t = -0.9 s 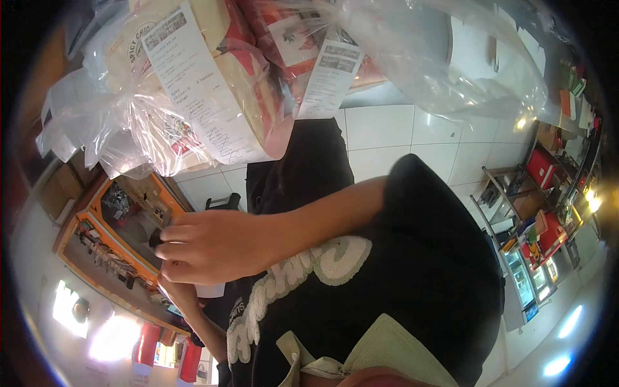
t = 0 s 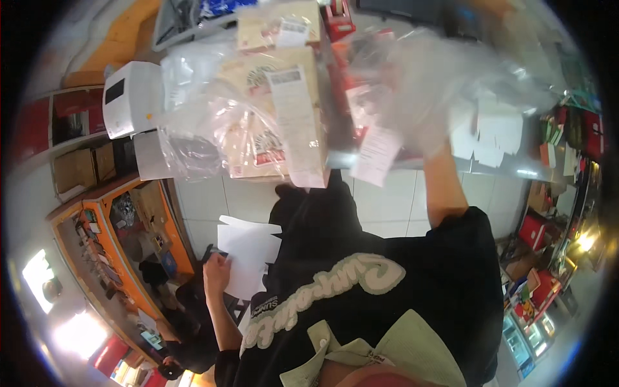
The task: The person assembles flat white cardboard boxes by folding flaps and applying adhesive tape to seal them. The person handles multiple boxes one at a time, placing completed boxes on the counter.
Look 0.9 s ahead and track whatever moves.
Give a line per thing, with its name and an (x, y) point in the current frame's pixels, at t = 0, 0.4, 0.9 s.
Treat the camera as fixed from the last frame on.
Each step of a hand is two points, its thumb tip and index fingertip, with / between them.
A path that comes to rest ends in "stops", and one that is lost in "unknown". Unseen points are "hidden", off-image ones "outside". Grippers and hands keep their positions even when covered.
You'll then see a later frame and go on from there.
flat white cardboard box: (248, 255) (245, 231) (209, 246)
clear plastic bag of red boxes with receipt: (382, 97) outside (48, 260)
left hand: (230, 261)/(223, 263) (236, 244)/(231, 245) (217, 260)/(218, 260)

